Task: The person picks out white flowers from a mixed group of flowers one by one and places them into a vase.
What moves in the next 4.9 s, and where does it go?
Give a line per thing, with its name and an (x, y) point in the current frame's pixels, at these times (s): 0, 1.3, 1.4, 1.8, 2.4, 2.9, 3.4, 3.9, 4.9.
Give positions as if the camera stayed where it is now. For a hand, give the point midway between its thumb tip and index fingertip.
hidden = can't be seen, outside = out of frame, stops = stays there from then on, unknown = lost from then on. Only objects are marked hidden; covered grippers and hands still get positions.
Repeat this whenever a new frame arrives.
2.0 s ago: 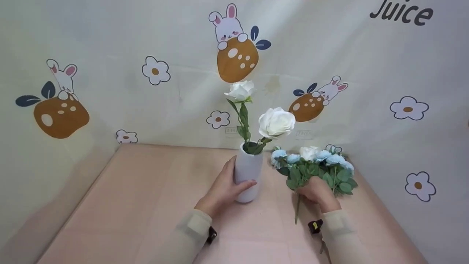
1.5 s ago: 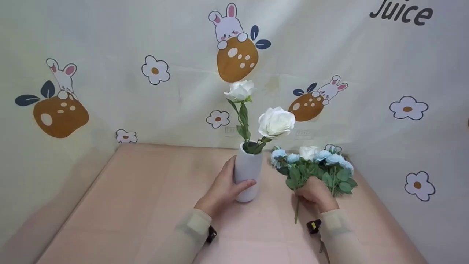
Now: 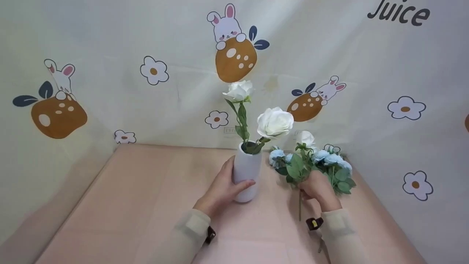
white rose with leafy stem: (303, 158) (302, 133) (304, 132) (308, 127) (311, 122) (312, 119) (308, 117) stops
right hand: (299, 190) (297, 165) (297, 163) (299, 158) (301, 152) (300, 151) (296, 152) (293, 153) (291, 156)

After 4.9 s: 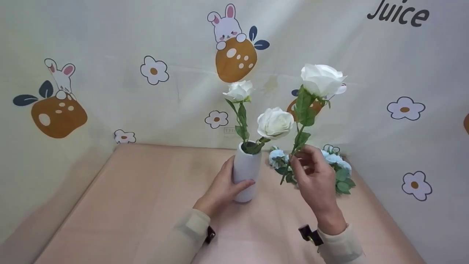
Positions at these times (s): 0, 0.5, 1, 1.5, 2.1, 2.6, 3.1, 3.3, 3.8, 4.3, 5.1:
white rose with leafy stem: (305, 117) (303, 115) (310, 118) (306, 112) (303, 102) (299, 111) (284, 114) (283, 112) (266, 120) (275, 131) (277, 127)
right hand: (291, 156) (291, 157) (289, 158) (283, 151) (274, 137) (268, 141) (262, 143) (259, 143) (251, 153) (252, 150) (251, 147)

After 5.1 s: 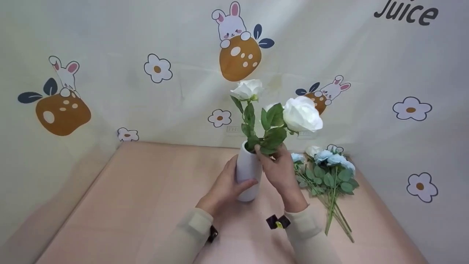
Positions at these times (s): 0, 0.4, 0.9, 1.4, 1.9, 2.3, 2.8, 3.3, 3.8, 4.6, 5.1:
white rose with leafy stem: (281, 127) (285, 123) (280, 123) (269, 131) (263, 129) (249, 130) (252, 132) (261, 122) (254, 128) (256, 126) (262, 124)
right hand: (255, 147) (259, 144) (262, 143) (259, 146) (252, 149) (248, 150) (248, 154) (247, 149) (242, 156) (245, 153) (248, 150)

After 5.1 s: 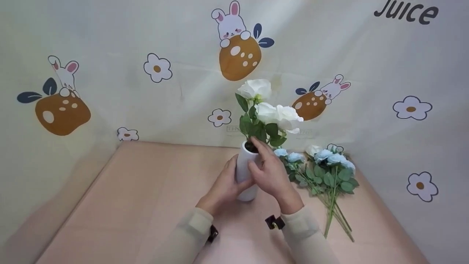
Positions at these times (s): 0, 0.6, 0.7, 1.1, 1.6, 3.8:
blue flower sprig: (332, 171) (332, 171) (332, 171) (332, 171) (332, 171) (330, 161)
right hand: (248, 150) (248, 154) (250, 155) (265, 158) (294, 163) (324, 187)

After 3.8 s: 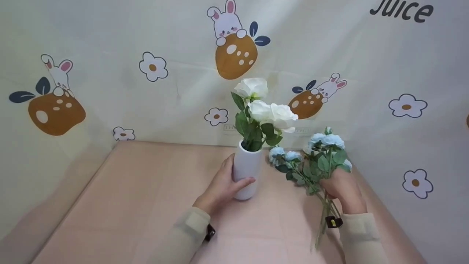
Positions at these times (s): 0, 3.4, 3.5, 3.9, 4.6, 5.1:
white rose with leafy stem: hidden (322, 166) (322, 163) (324, 153) (322, 144) (322, 139)
blue flower sprig: (327, 159) (290, 171) stops
right hand: (320, 185) (328, 195) (328, 194) (324, 192) (320, 185) (317, 180)

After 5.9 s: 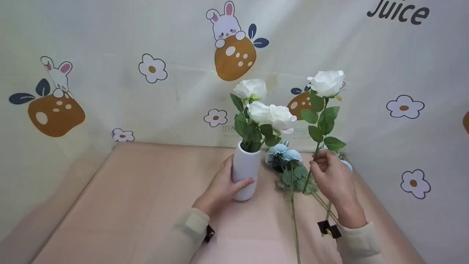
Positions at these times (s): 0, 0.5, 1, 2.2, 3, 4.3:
white rose with leafy stem: (322, 121) (318, 114) (307, 113) (299, 79) (264, 96) (272, 125)
right hand: (310, 162) (303, 161) (290, 164) (263, 124) (247, 142) (247, 149)

